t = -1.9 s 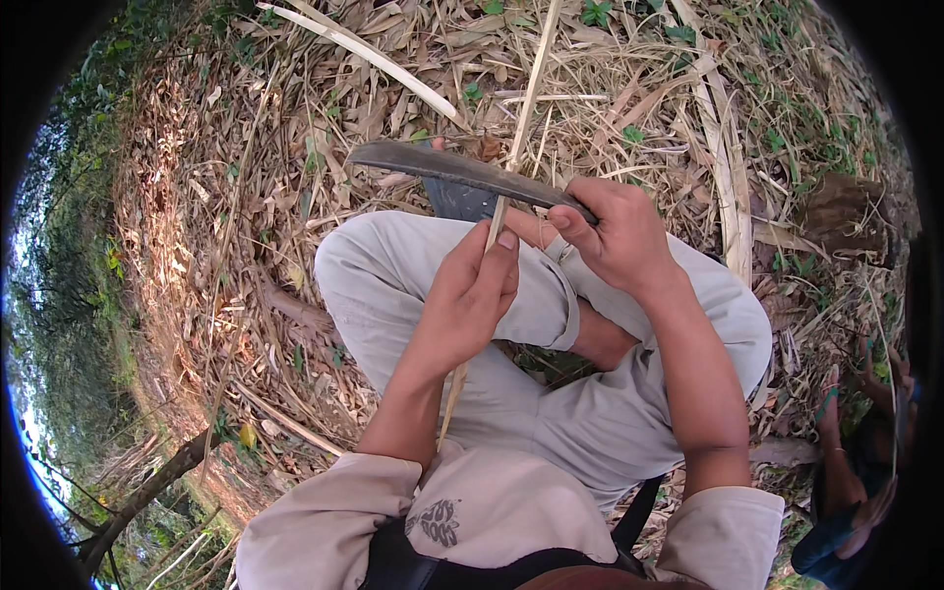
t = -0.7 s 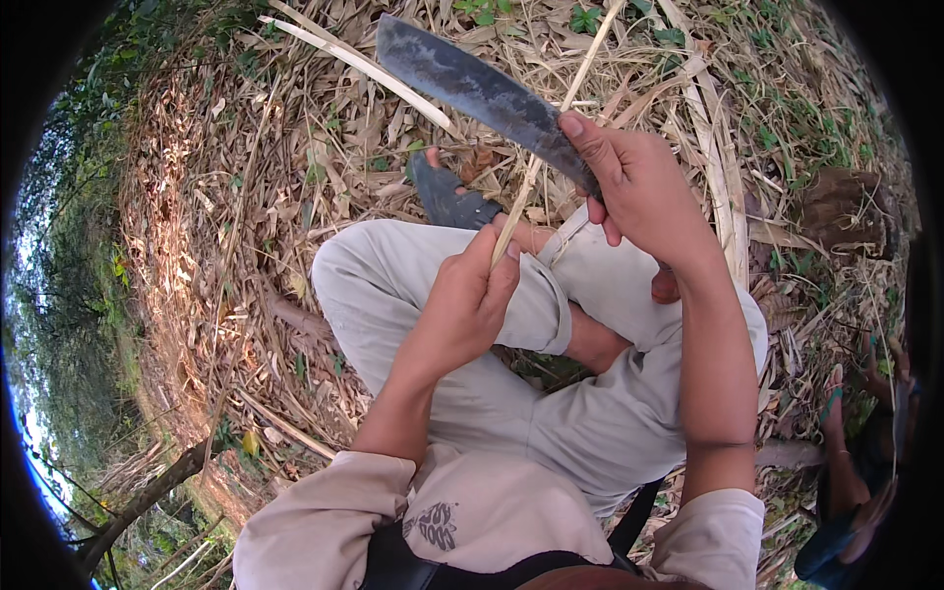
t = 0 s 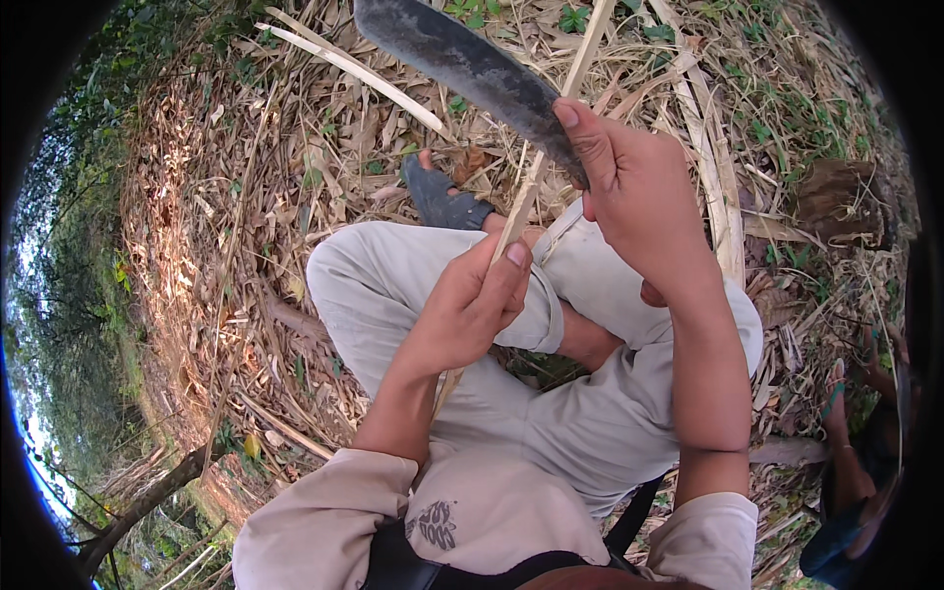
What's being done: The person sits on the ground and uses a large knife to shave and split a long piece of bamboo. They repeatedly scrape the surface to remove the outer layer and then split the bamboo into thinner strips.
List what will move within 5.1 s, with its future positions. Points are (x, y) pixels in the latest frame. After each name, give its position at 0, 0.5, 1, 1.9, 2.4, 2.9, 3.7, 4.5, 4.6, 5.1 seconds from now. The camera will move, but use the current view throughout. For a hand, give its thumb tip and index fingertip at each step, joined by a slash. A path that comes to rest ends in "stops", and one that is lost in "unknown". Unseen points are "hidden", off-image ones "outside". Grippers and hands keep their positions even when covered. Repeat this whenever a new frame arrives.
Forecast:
large machete with wooden handle: (531, 109) (490, 156) (523, 136) (528, 161) (526, 170) (513, 178) (486, 168) (599, 108) (605, 108) (590, 113)
long carved bamboo strip with pointed end: (527, 195) (511, 203) (517, 201) (529, 213) (525, 219) (525, 225) (501, 174) (517, 162) (510, 158) (529, 169)
left hand: (517, 243)/(517, 280) (509, 243)/(508, 283) (510, 254)/(506, 296) (523, 268)/(520, 304) (522, 269)/(521, 303) (521, 267)/(519, 300) (511, 233)/(512, 238) (528, 229)/(502, 235) (523, 226)/(498, 234) (531, 231)/(508, 231)
right hand: (565, 108)/(568, 151) (525, 152)/(538, 190) (549, 134)/(562, 188) (548, 153)/(559, 214) (540, 160)/(557, 230) (538, 164)/(550, 227) (513, 221)/(548, 182) (558, 154)/(567, 176) (561, 151)/(570, 172) (544, 158)/(552, 172)

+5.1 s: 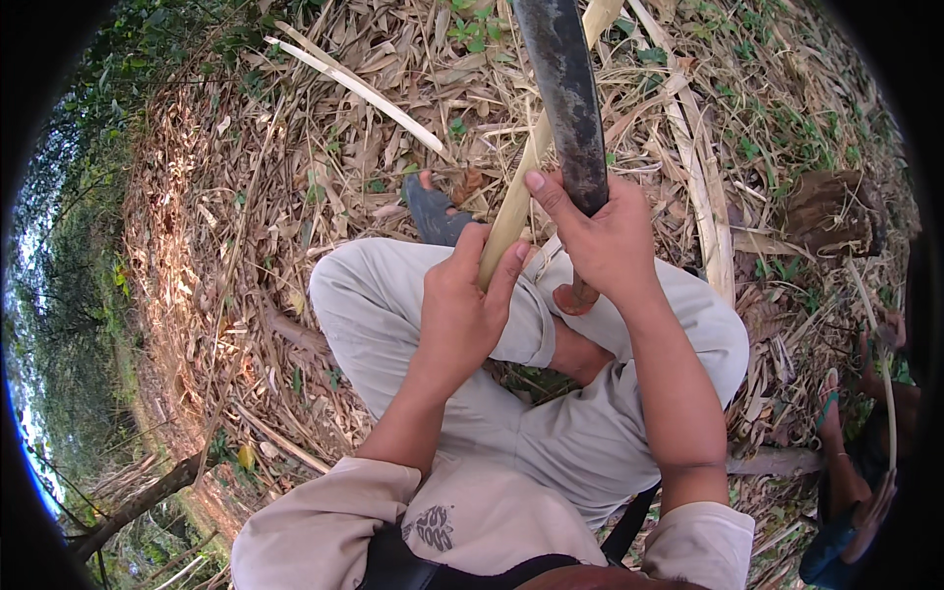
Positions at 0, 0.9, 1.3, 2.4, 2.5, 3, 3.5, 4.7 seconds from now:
large machete with wooden handle: (578, 136) (596, 138) (645, 144) (537, 197) (543, 190) (551, 145) (508, 166) (514, 205)
long carved bamboo strip with pointed end: (521, 189) (523, 186) (539, 181) (403, 112) (404, 111) (426, 123) (522, 139) (532, 166)
left hand: (522, 248)/(501, 248) (514, 243)/(515, 248) (513, 257)/(506, 253) (423, 128)/(434, 122) (422, 128)/(431, 122) (424, 140)/(446, 134) (514, 176)/(536, 191) (517, 197)/(538, 230)
right hand: (535, 179)/(542, 192) (546, 168)/(548, 182) (598, 120)/(595, 142) (504, 225)/(514, 231) (507, 227)/(516, 231) (556, 158)/(546, 220) (532, 197)/(581, 196) (515, 234)/(581, 200)

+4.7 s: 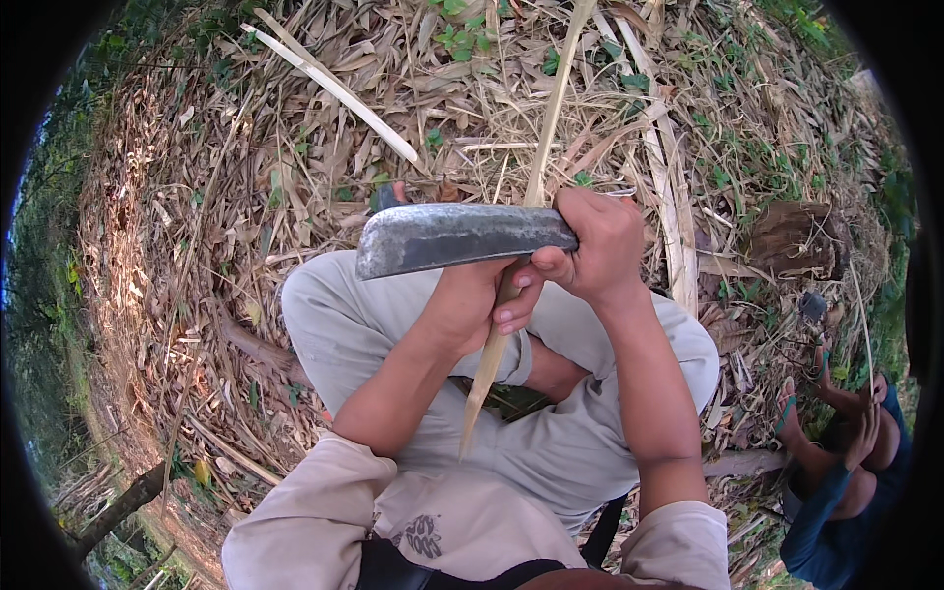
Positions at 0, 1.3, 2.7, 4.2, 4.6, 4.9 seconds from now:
large machete with wooden handle: (509, 232) (536, 246) (511, 183) (555, 146) (550, 146) (560, 144)
long carved bamboo strip with pointed end: (534, 195) (537, 203) (511, 204) (542, 210) stops
left hand: (516, 225)/(534, 259) (527, 244)/(544, 275) (502, 216)/(514, 246) (528, 231)/(532, 276) stops
right hand: (513, 264)/(572, 228) (536, 271)/(578, 230) (535, 206)/(553, 225) (576, 142)/(571, 181) (569, 140)/(569, 179) (584, 139)/(580, 178)

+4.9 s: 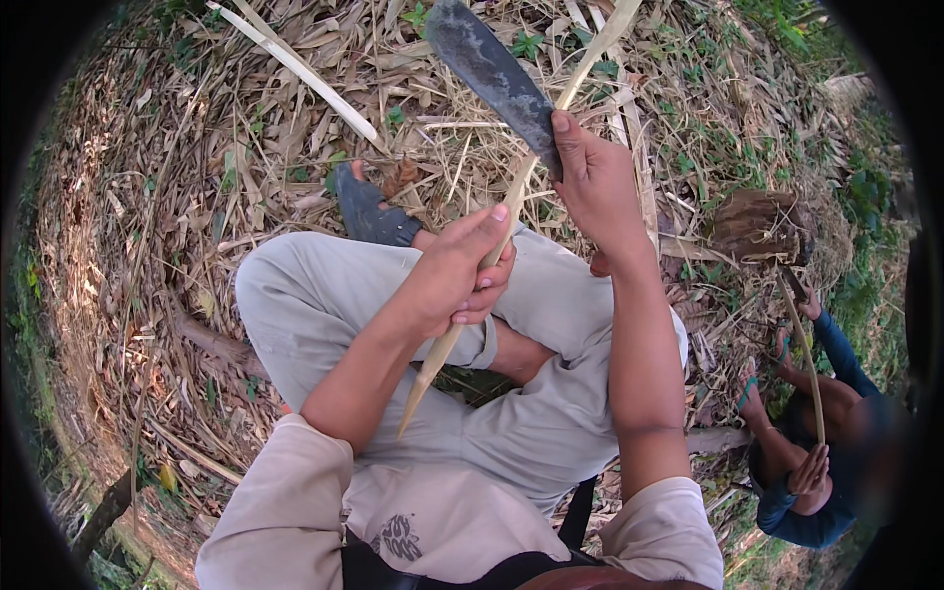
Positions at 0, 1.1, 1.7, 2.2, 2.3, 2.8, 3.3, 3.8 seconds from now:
large machete with wooden handle: (534, 121) (522, 133) (526, 133) (580, 109) (528, 134) (576, 103) (528, 133) (526, 139)
left hand: (497, 207)/(503, 255) (498, 198)/(498, 248) (493, 199)/(496, 250) (491, 195)/(489, 246) (491, 199)/(490, 249) (503, 196)/(504, 247) (501, 195)/(497, 241) (501, 196)/(498, 235)
right hand: (561, 116)/(551, 156) (559, 135)/(548, 155) (557, 135)/(548, 149) (586, 115)/(564, 152) (562, 130)/(548, 159) (581, 118)/(562, 139) (559, 134)/(546, 161) (507, 183)/(522, 173)

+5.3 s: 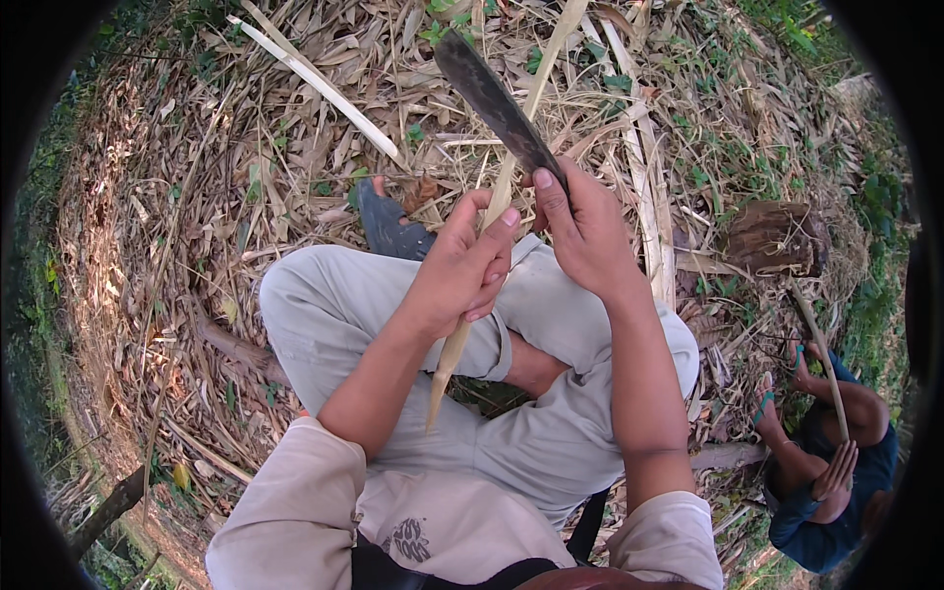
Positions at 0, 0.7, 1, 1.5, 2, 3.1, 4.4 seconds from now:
large machete with wooden handle: (531, 147) (564, 172) (518, 230) (498, 217) (560, 229) (578, 159) (523, 206)
long carved bamboo strip with pointed end: (501, 189) (459, 185) (420, 159) (392, 159) (401, 169) (472, 199) (524, 235)
left hand: (506, 207)/(511, 222) (451, 176)/(473, 219) (423, 161)/(461, 178) (403, 157)/(444, 157) (331, 152)/(322, 117) (476, 169)/(500, 194) (521, 246)/(529, 280)
right hand: (540, 173)/(541, 181) (535, 188)/(541, 201) (495, 246)/(516, 248) (470, 252)/(516, 257) (501, 276)/(547, 271) (586, 191)/(579, 212) (519, 232)/(558, 220)

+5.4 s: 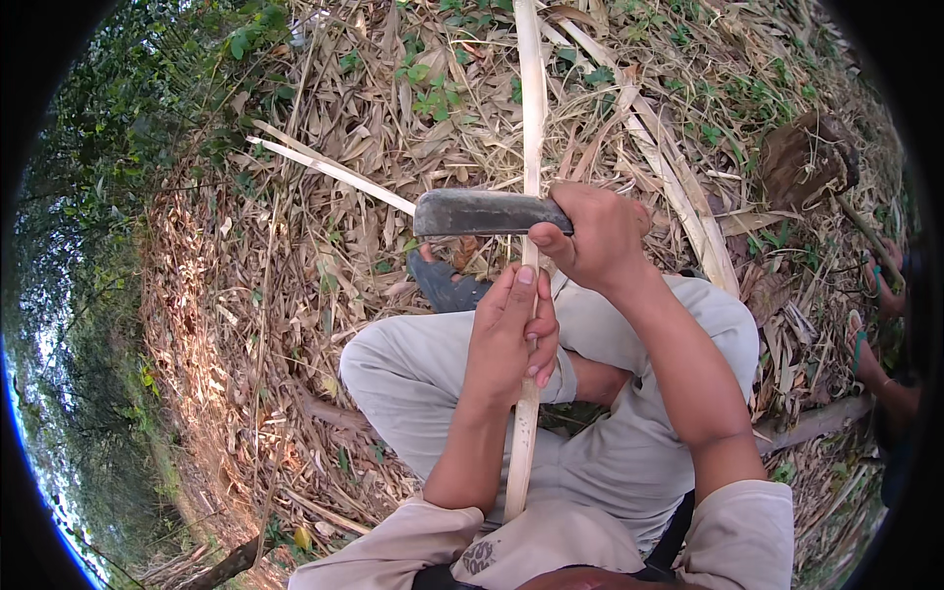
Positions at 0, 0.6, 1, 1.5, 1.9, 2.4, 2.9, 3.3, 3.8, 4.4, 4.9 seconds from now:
large machete with wooden handle: (528, 215) (501, 257) (495, 319) (485, 291) (485, 330) (494, 263) (508, 210) (501, 279) (517, 215) (503, 220) (524, 187)
long carved bamboo strip with pointed end: (529, 254) (498, 234) (486, 278) (486, 262) (486, 282) (494, 290) (509, 276) (497, 248) (501, 265) (490, 269) (497, 272)
left hand: (521, 265)/(546, 291) (488, 274)/(512, 295) (479, 326)/(514, 348) (482, 327)/(515, 343) (478, 334)/(508, 358) (480, 335)/(513, 362) (498, 340)/(527, 368) (487, 324)/(517, 351) (487, 324)/(517, 352) (478, 334)/(506, 365) (479, 347)/(506, 378)
right hand: (513, 250)/(567, 225) (488, 287)/(546, 240) (484, 343)/(535, 296) (479, 332)/(533, 284) (482, 349)/(533, 291) (485, 290)/(542, 252) (497, 257)/(556, 240) (489, 295)/(546, 256) (496, 264)/(549, 236) (498, 246)/(554, 232) (507, 228)/(557, 229)

